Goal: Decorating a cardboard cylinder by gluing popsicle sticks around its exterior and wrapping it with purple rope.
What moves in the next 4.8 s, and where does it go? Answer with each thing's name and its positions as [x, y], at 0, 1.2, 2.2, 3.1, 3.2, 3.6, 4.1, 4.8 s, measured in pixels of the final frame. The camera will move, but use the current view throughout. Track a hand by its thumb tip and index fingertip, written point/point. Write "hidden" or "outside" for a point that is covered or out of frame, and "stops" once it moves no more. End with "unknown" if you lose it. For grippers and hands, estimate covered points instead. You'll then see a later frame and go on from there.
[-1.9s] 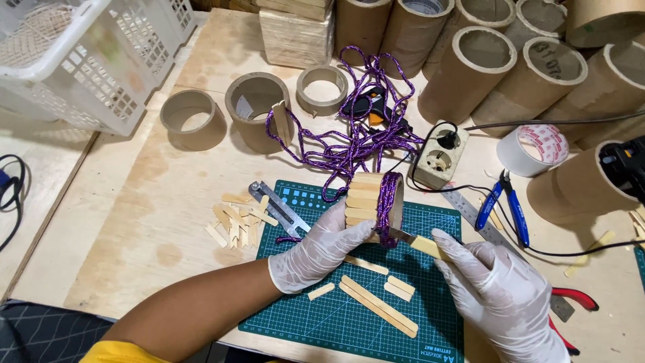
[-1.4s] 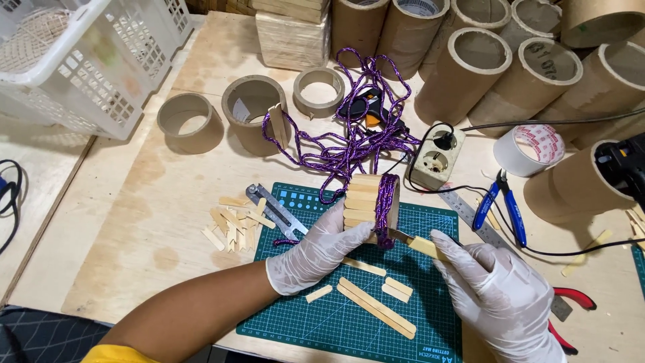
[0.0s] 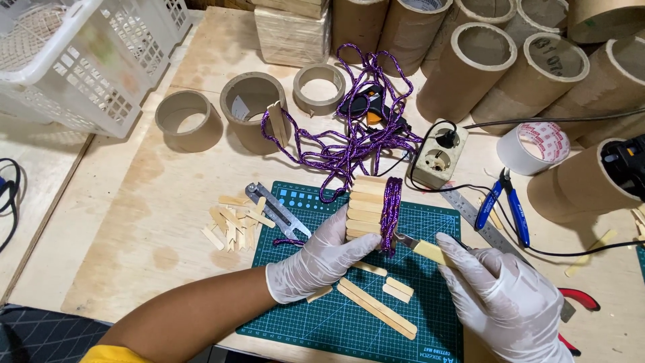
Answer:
right hand: [448, 260]/[447, 233] [447, 264]/[448, 232] [440, 269]/[434, 233] [448, 266]/[447, 231] [443, 268]/[442, 231] [441, 271]/[436, 234] [451, 266]/[450, 236] [440, 273]/[429, 238]

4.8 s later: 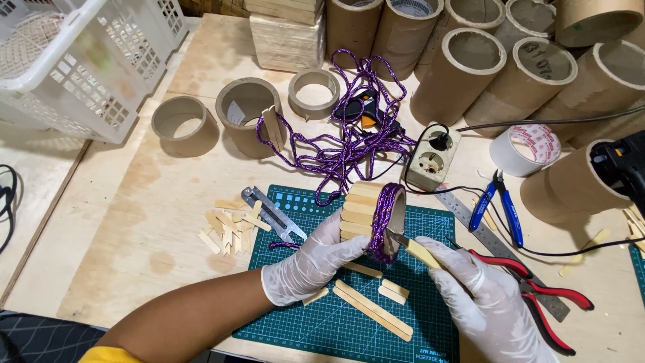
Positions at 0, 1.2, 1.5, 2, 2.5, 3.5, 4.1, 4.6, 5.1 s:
cardboard cylinder covered in popsicle sticks and purple rope: [372, 220] [377, 233] [378, 230] [386, 239] [365, 215] [365, 216] [372, 224] stops
pale yellow utility knife: [426, 257] [441, 273] [487, 251] [433, 272] [447, 287] [425, 254] [439, 255] stops
left hand: [370, 237]/[382, 208] [370, 244]/[392, 220] [375, 244]/[389, 223] [388, 269]/[396, 239] [370, 230]/[376, 205] [365, 232]/[372, 208] [368, 238]/[377, 215] [371, 241]/[381, 217] [372, 244]/[383, 221]
right hand: [435, 273]/[424, 239] [422, 280]/[415, 264] [462, 252]/[455, 232] [415, 270]/[411, 259] [422, 284]/[420, 268] [446, 267]/[440, 239] [466, 267]/[454, 239] [465, 270]/[452, 244] [469, 267]/[452, 243]

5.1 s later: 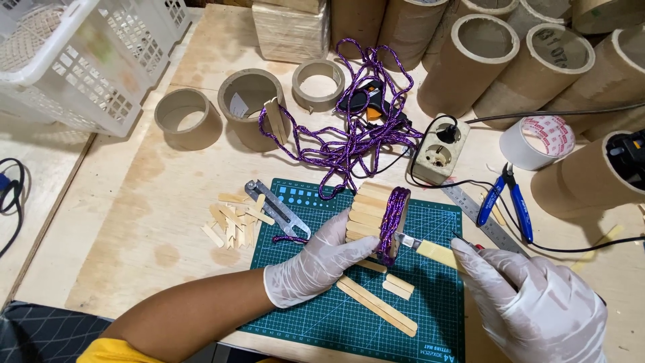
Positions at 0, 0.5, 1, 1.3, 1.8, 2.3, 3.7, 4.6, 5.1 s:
cardboard cylinder covered in popsicle sticks and purple rope: [378, 221] [374, 217] [377, 220] [378, 222] [392, 239] [371, 211] [356, 195] [355, 196] [368, 208]
pale yellow utility knife: [442, 255] [440, 250] [450, 248] [484, 235] [458, 263] [468, 266] [416, 207] stops
black hot glue gun with orange trigger: [628, 159] [628, 159] [628, 159] [628, 159] [628, 159] [628, 159] hidden hidden [463, 250]
left hand: [376, 239]/[387, 216] [379, 238]/[384, 215] [372, 235]/[385, 209] [375, 240]/[387, 211] [392, 271]/[403, 236] [373, 231]/[382, 206] [342, 205]/[353, 177] [334, 203]/[354, 175] [360, 213]/[376, 186]
right hand: [476, 264]/[458, 239] [463, 263]/[456, 232] [462, 268]/[462, 232] [483, 262]/[466, 237] [421, 266]/[423, 249] [437, 261]/[430, 252] unknown

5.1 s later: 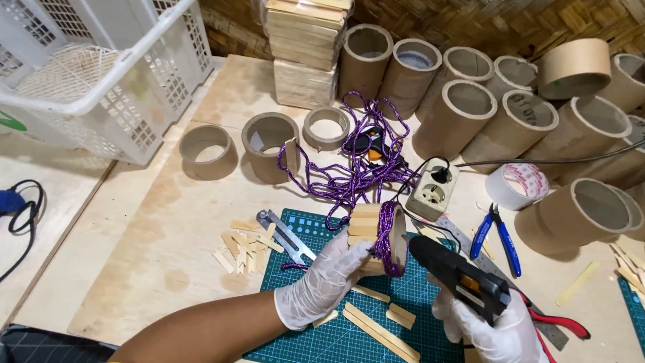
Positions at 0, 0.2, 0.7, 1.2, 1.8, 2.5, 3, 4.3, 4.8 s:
black hot glue gun with orange trigger: [463, 276] [464, 276] [464, 274] [464, 273] [464, 275] [463, 287] [458, 290] [512, 255] [601, 195]
left hand: [371, 242]/[383, 219] [375, 245]/[388, 222] [377, 247]/[385, 227] [375, 247]/[388, 227] [376, 247]/[387, 229] [374, 242]/[386, 222] [369, 238]/[381, 218] [365, 235]/[379, 207] [375, 246]/[389, 227]
right hand: [463, 286]/[438, 274] [460, 295]/[442, 277] [458, 297]/[451, 263] [455, 296]/[447, 270] [456, 298]/[447, 274] [474, 295]/[448, 290] [462, 308]/[448, 284] [501, 279]/[510, 250] [575, 215]/[582, 197]

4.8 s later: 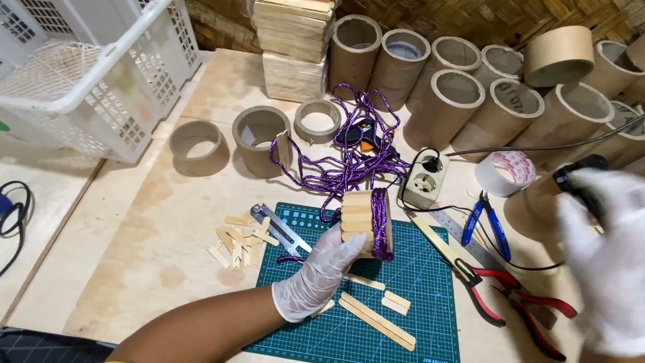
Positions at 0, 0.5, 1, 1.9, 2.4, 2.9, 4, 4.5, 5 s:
cardboard cylinder covered in popsicle sticks and purple rope: [367, 224] [368, 229] [372, 229] [376, 234] [377, 235] [376, 237] [369, 230] [373, 232] [384, 229]
left hand: [367, 235]/[380, 216] [379, 254]/[385, 227] [382, 256]/[387, 227] [380, 254]/[388, 227] [379, 250]/[386, 226] [379, 249]/[387, 226] [382, 262]/[381, 225] [387, 264]/[383, 228] [363, 229]/[388, 208]
right hand: [558, 198]/[565, 180] [398, 272]/[402, 259] [401, 268]/[394, 260] [411, 263]/[399, 257] [403, 273]/[398, 260] [410, 259]/[400, 252] [400, 262]/[404, 251] [397, 267]/[398, 255] [412, 264]/[407, 248]

